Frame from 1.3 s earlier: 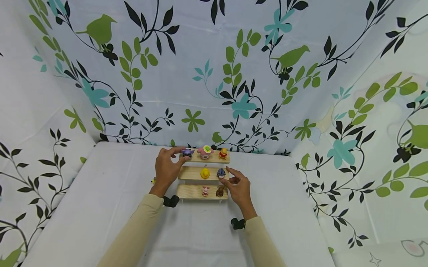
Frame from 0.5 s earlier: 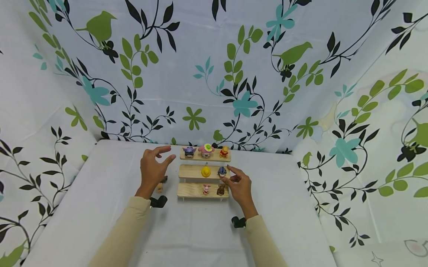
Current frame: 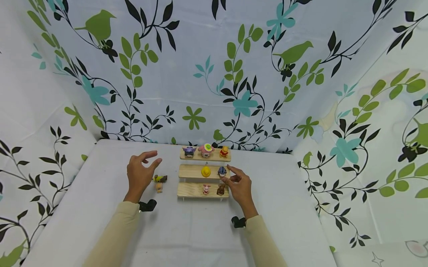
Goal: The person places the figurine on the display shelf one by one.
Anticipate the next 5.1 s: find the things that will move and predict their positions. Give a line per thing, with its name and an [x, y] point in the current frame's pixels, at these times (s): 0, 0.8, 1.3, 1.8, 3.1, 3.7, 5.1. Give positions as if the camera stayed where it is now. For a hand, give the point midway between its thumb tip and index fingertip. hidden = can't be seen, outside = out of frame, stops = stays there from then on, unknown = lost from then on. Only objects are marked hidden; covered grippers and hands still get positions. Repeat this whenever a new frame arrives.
yellow-green and brown figurine: [160, 179] [160, 179] [162, 179] [162, 179] [159, 176] [159, 173] [184, 170]
left hand: [156, 156] [152, 171] [154, 175] [156, 177] [157, 173] [157, 170] [183, 165]

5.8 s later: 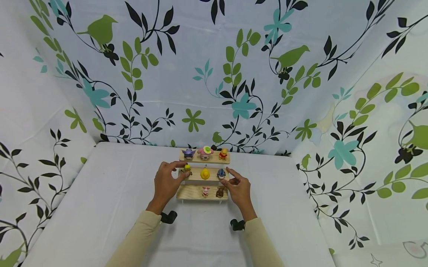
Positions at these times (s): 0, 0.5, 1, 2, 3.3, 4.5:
left hand: [185, 167] [185, 168] [186, 168] [185, 168] [152, 176] [149, 189]

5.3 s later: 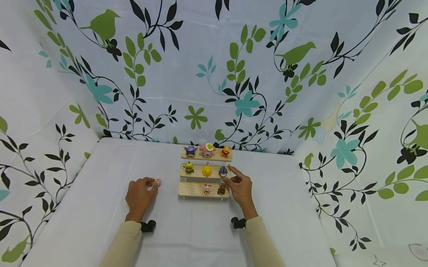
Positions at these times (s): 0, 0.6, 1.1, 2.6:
small peach figurine: [158, 182] [158, 181] [166, 179] [188, 188]
left hand: [154, 181] [155, 180] [164, 178] [185, 186]

